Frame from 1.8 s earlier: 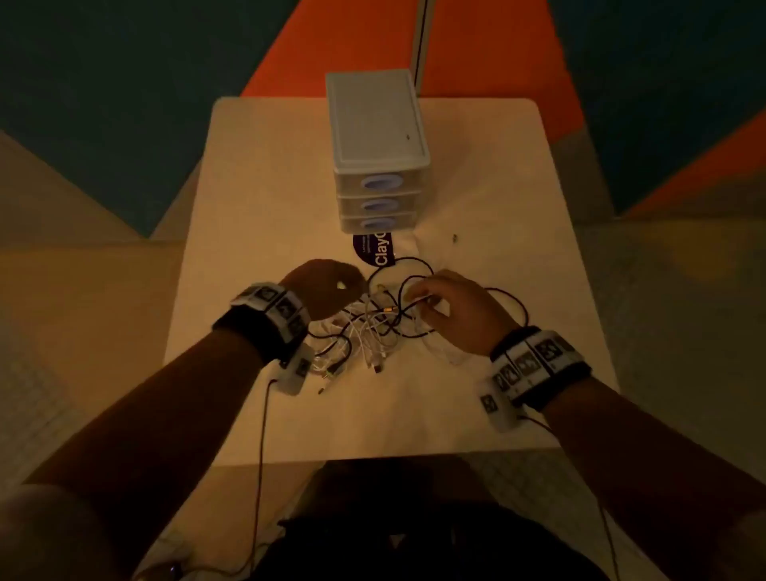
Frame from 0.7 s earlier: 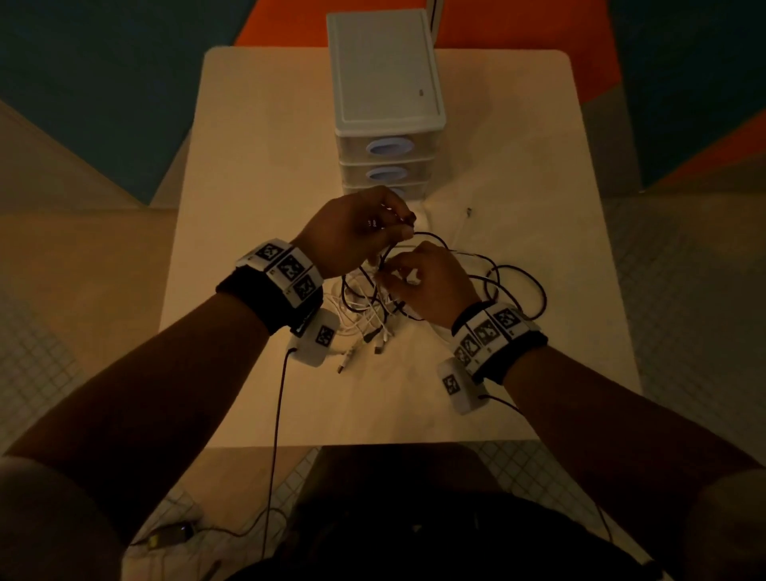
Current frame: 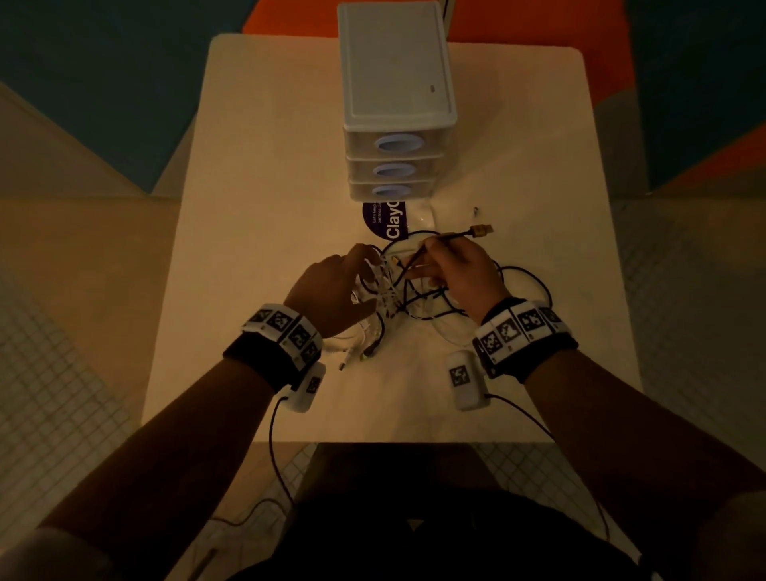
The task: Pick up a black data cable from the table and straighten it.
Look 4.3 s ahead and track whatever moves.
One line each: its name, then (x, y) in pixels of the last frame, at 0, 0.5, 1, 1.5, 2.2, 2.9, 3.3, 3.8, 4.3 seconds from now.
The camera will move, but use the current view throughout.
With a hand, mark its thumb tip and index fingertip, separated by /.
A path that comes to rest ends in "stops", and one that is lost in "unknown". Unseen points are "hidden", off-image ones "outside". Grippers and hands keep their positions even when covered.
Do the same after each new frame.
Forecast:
black data cable: (402, 273) (383, 266) (385, 255) (367, 260) (380, 229) (375, 251) (366, 252) (364, 263) (361, 260)
tangle of white cables: (376, 300) (363, 310) (361, 302) (349, 314) (351, 289) (347, 300) stops
left hand: (377, 302)/(379, 262) (368, 265)/(380, 257) (326, 218)/(332, 218) (358, 202)/(365, 212) (314, 171)/(330, 177) (255, 142)/(292, 169) (269, 146)/(310, 170) (242, 179)/(265, 184) (229, 190)/(250, 193)
right hand: (429, 240)/(420, 247) (390, 278)/(418, 269) (422, 281)/(427, 268) (391, 310)/(391, 274) (428, 158)/(420, 169) (408, 304)/(431, 326) (377, 277)/(380, 265) (374, 289)/(381, 283) (366, 294)/(368, 286)

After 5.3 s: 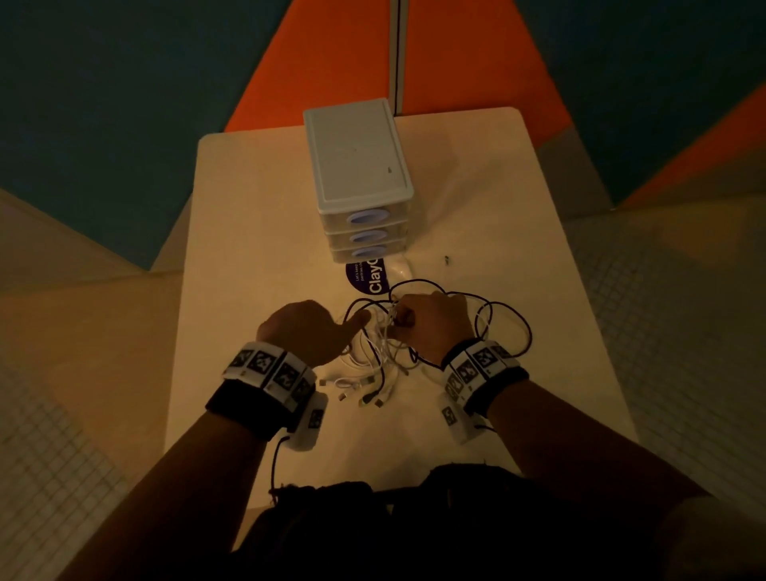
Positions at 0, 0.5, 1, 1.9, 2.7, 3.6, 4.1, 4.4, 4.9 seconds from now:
black data cable: (390, 302) (391, 310) (403, 313) (403, 313) (424, 307) (403, 319) (404, 317) stops
left hand: (371, 312)/(321, 353) (382, 320)/(371, 321) (402, 317)/(383, 306) (397, 301)/(401, 295) (372, 324)/(367, 325) (359, 350)/(357, 337) (359, 314)/(369, 313) (315, 282)/(335, 295) (328, 300)/(325, 310)
right hand: (379, 327)/(401, 322) (390, 333)/(398, 327) (397, 319)/(390, 309) (404, 303)/(397, 293) (443, 253)/(436, 263) (409, 245)/(409, 254) (417, 242)/(430, 266) (419, 316)/(442, 310) (461, 250)/(452, 243)

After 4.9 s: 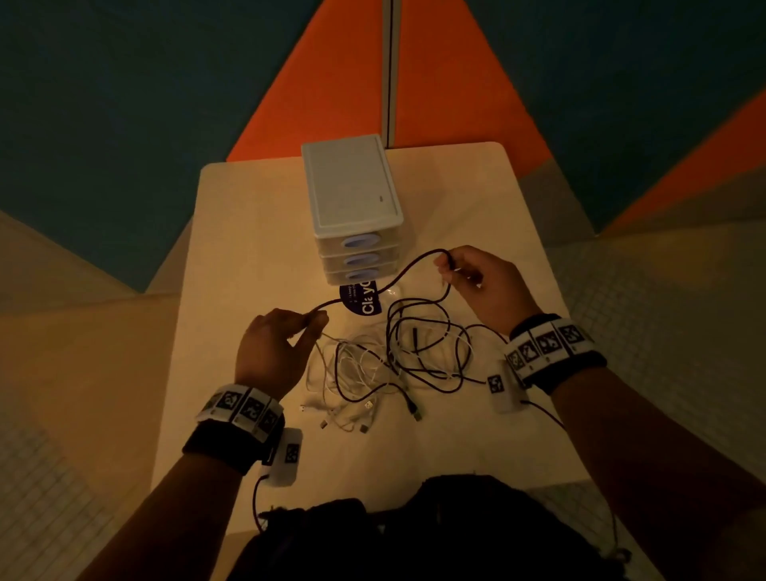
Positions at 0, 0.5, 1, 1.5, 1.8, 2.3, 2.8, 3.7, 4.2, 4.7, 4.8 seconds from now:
black data cable: (397, 332) (397, 325) (391, 342) (384, 341) (381, 345) (393, 329) (406, 301) (409, 309) (407, 298) (385, 311) (382, 315)
tangle of white cables: (349, 376) (349, 376) (349, 376) (349, 376) (349, 376) (374, 367) (392, 355) (388, 374) (385, 385) (379, 392) (374, 395)
left hand: (322, 319)/(319, 329) (289, 286)/(313, 303) (380, 302)/(380, 311) (333, 298)/(351, 315) (334, 294)/(342, 305) (357, 340)/(335, 346) (398, 307)/(396, 313) (402, 339)/(402, 335) (403, 338)/(404, 326) (399, 330)/(391, 334) (392, 333)/(384, 336)
right hand: (447, 272)/(439, 266) (433, 266)/(431, 272) (368, 267)/(364, 255) (406, 376)/(401, 362) (395, 364)/(400, 357) (409, 308)/(409, 312) (435, 272)/(432, 276) (409, 280)/(400, 282) (398, 309)/(393, 305) (408, 289)/(401, 289) (391, 333)/(387, 317)

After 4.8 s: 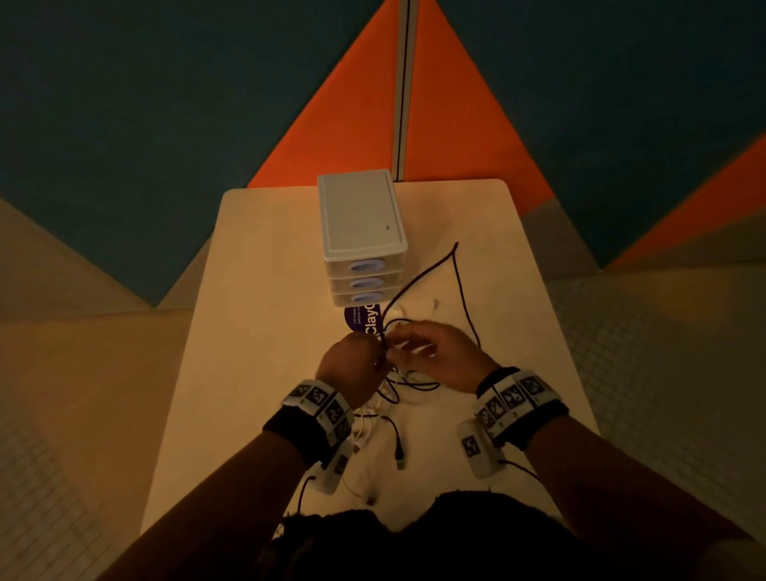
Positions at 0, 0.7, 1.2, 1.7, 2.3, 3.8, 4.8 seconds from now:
black data cable: (383, 335) (383, 332) (400, 327) (415, 332) (428, 327) (409, 352) (409, 328)
tangle of white cables: (371, 407) (370, 377) (404, 367) stops
left hand: (392, 353)/(384, 356) (377, 314)/(383, 304) (358, 308)/(368, 319) (320, 315)/(317, 351) (429, 361)/(398, 328) (375, 357)/(357, 372) (355, 357)/(340, 376)
right hand: (391, 353)/(387, 337) (388, 342)/(386, 345) (446, 305)/(444, 299) (473, 300)/(461, 310) (447, 297)/(436, 309) (436, 366)/(435, 371) (490, 282)/(473, 292)

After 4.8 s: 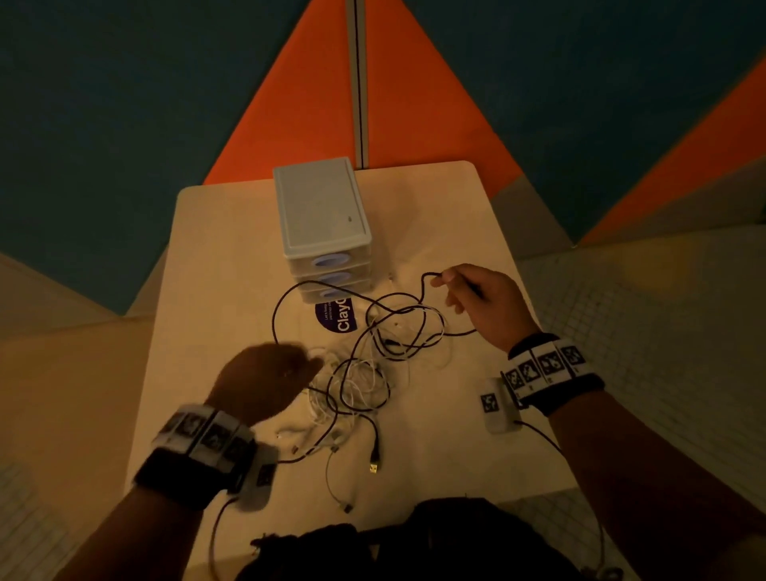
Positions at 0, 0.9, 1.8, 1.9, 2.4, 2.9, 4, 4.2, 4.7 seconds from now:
black data cable: (373, 323) (388, 330) (394, 332) (393, 334) (379, 333) (383, 338) (374, 351) (360, 346) (363, 321)
left hand: (320, 359)/(305, 379) (382, 331)/(380, 330) (379, 338)/(384, 335) (385, 334)/(390, 330) (382, 348)/(373, 335) (362, 348)/(362, 347) (350, 338)/(352, 345) (357, 350)/(351, 362) (359, 354)/(335, 347)
right hand: (452, 270)/(436, 282) (447, 306)/(428, 285) (427, 312)/(429, 319) (413, 324)/(420, 332) (413, 291)/(406, 304) (442, 302)/(431, 298) (419, 314)/(398, 269) (359, 331)/(370, 328) (403, 241)/(396, 250)

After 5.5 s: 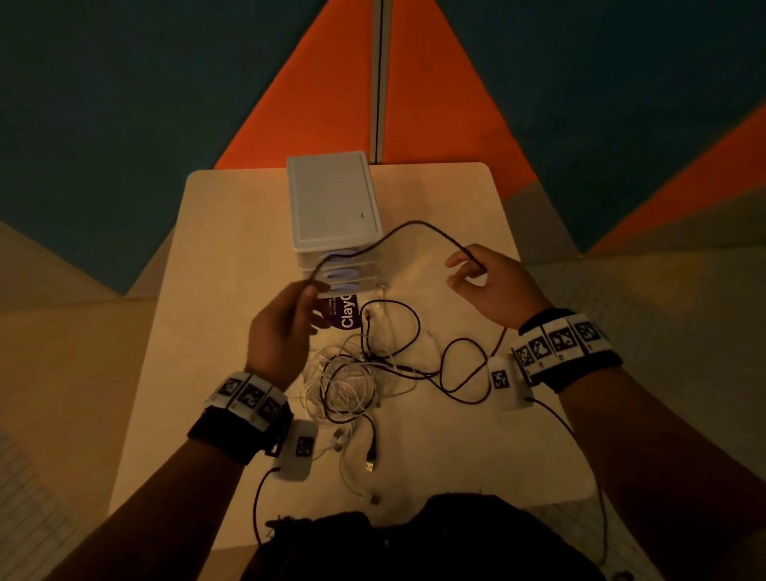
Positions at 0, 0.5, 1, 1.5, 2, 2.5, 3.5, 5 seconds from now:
black data cable: (401, 353) (411, 360) (411, 326) (376, 324) (364, 285) (397, 272) (391, 284) (405, 139)
left hand: (308, 285)/(326, 288) (348, 304)/(316, 312) (402, 295)/(391, 300) (332, 274)/(318, 293) (338, 274)/(329, 281) (412, 294)/(409, 298) (409, 317)/(401, 307) (400, 94)/(402, 118)
right hand: (452, 278)/(449, 268) (491, 288)/(483, 318) (417, 258)/(406, 241) (435, 344)/(436, 336) (444, 255)/(438, 261) (420, 251)/(409, 253) (402, 281)/(395, 278) (396, 261)/(388, 265)

